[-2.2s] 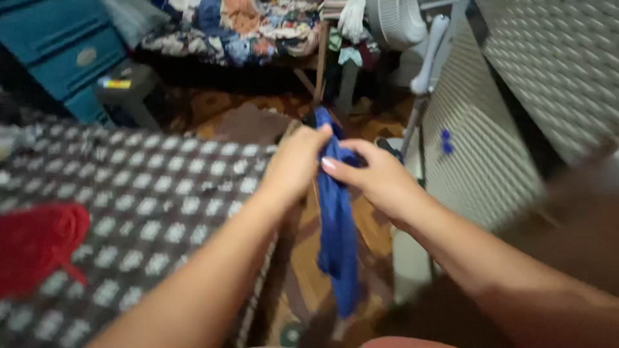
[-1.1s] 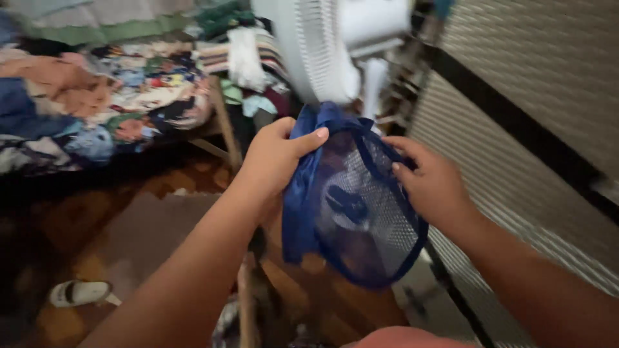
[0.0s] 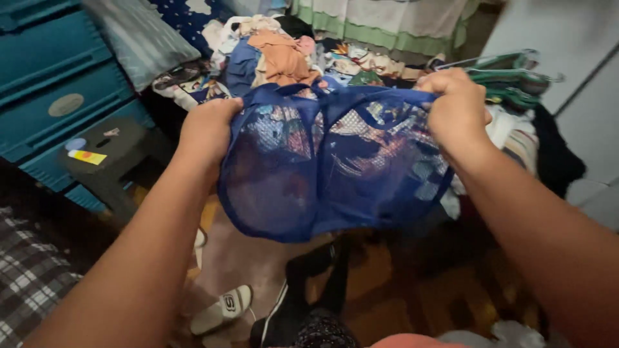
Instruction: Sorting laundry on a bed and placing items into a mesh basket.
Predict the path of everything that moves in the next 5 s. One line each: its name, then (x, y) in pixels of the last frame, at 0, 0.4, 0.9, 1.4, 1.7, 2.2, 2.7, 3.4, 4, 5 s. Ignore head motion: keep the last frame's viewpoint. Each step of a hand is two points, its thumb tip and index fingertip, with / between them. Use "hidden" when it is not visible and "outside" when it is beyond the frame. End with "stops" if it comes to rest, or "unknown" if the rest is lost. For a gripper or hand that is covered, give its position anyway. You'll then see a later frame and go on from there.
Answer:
blue mesh pop-up laundry basket: (334, 162) (315, 91) (348, 36) (354, 20) (354, 25) (343, 25) (348, 36) (343, 28) (346, 25) (348, 24)
left hand: (237, 100)/(245, 114) (219, 19)/(218, 40) outside outside/(312, 6) (322, 24)/(318, 26) (323, 10)/(323, 17) (324, 32)/(321, 37) (325, 6)/(323, 10) (323, 13)/(316, 14) (320, 15)/(314, 22)
right hand: (433, 100)/(421, 96) (424, 43)/(424, 42) outside outside (369, 38)/(374, 24) (358, 45)/(360, 45) (356, 62)/(356, 54) (356, 74)/(353, 74) (357, 54)/(358, 46) (343, 29)/(340, 22)

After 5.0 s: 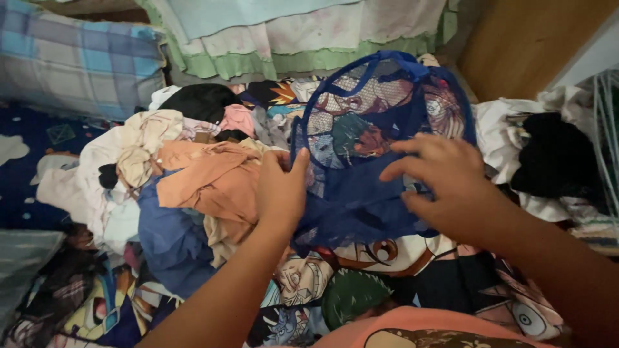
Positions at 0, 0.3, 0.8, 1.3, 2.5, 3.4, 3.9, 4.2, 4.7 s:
blue mesh pop-up laundry basket: (379, 150) (380, 147) (408, 143) (355, 165) (329, 190) (338, 185) (347, 183) (346, 183) (344, 191)
left hand: (303, 151)/(287, 159) (302, 157)/(287, 162) (332, 166)/(343, 156) (276, 180)/(288, 186) (279, 150)/(273, 148) (313, 114)/(304, 113) (312, 110)/(303, 111) (310, 114)/(303, 114) (315, 109)/(304, 110)
right hand: (411, 200)/(390, 180) (366, 236)/(354, 197) (363, 189)/(365, 178) (440, 52)/(434, 44) (346, 110)/(343, 91) (323, 96)/(323, 90) (348, 95)/(345, 97) (337, 105)/(331, 104) (328, 111)/(325, 109)

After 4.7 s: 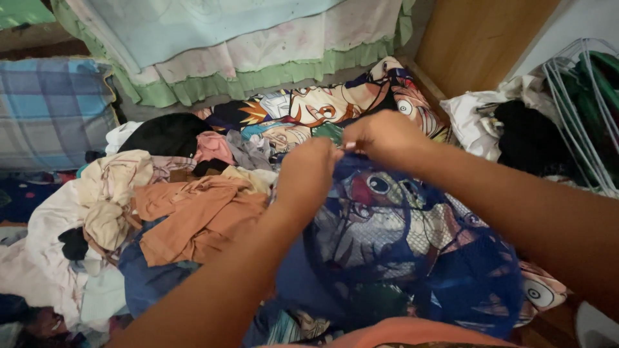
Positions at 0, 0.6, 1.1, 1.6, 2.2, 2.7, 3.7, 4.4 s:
blue mesh pop-up laundry basket: (397, 242) (386, 225) (374, 222) (358, 233) (363, 232) (356, 233) (354, 221) (369, 216)
left hand: (343, 151)/(329, 153) (305, 193)/(291, 197) (305, 146)/(293, 151) (321, 134)/(307, 137) (337, 155)/(325, 155) (344, 156)/(332, 146) (342, 146)/(337, 124) (341, 144)/(337, 133)
right hand: (355, 150)/(350, 148) (364, 128)/(363, 130) (378, 94)/(375, 96) (408, 78)/(391, 77) (390, 104)/(377, 105) (369, 140)/(359, 141) (377, 150)/(371, 128) (384, 132)/(381, 126)

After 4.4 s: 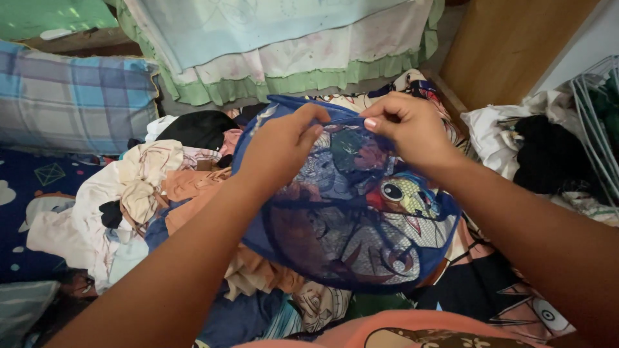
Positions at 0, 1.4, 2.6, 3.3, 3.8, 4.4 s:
blue mesh pop-up laundry basket: (346, 198) (394, 207) (352, 195) (337, 163) (313, 176) (310, 179)
left hand: (323, 129)/(321, 120) (327, 130)/(323, 121) (316, 107)/(309, 107) (273, 92)/(270, 95) (276, 115)/(270, 118) (322, 119)/(319, 117)
right hand: (367, 123)/(365, 119) (383, 124)/(373, 116) (378, 168)/(382, 155) (386, 220)/(387, 207) (375, 156)/(378, 154) (389, 130)/(391, 129)

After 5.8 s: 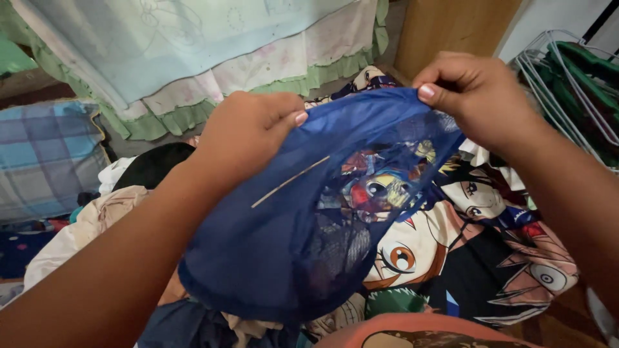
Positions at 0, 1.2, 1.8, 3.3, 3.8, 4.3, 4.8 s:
blue mesh pop-up laundry basket: (314, 198) (333, 228) (357, 218) (392, 223) (404, 221) (406, 227) (391, 217)
left hand: (305, 115)/(303, 112) (337, 166)/(329, 164) (316, 154)/(315, 145) (362, 118)/(365, 127) (421, 129)/(421, 133) (411, 120)/(414, 130) (408, 196)/(394, 188)
right hand: (419, 94)/(417, 95) (382, 161)/(385, 165) (403, 146)/(401, 149) (432, 168)/(436, 161) (438, 141)/(437, 145) (431, 151)/(430, 163) (421, 114)/(422, 98)

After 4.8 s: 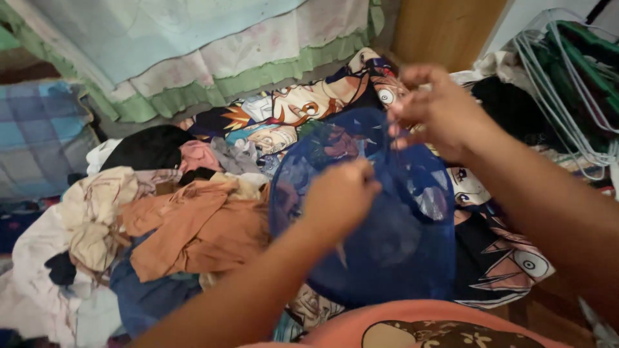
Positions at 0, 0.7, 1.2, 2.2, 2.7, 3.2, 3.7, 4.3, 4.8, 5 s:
blue mesh pop-up laundry basket: (366, 208) (370, 217) (387, 220) (406, 183) (406, 192) (435, 199) (426, 200) (359, 196) (333, 190) (326, 185)
left hand: (380, 188)/(369, 180) (305, 158)/(296, 159) (323, 173)/(317, 185) (318, 143)/(317, 157) (334, 137)/(342, 148) (359, 128)/(362, 144) (363, 127)/(364, 142) (317, 101)/(323, 124) (293, 92)/(299, 119) (292, 92)/(300, 123)
right hand: (396, 107)/(398, 91) (343, 108)/(336, 100) (336, 166)/(330, 163) (342, 156)/(343, 143) (366, 117)/(362, 115) (388, 123)/(382, 118) (383, 130)/(378, 122) (352, 176)/(356, 156) (342, 174)/(348, 153) (335, 171)/(336, 139)

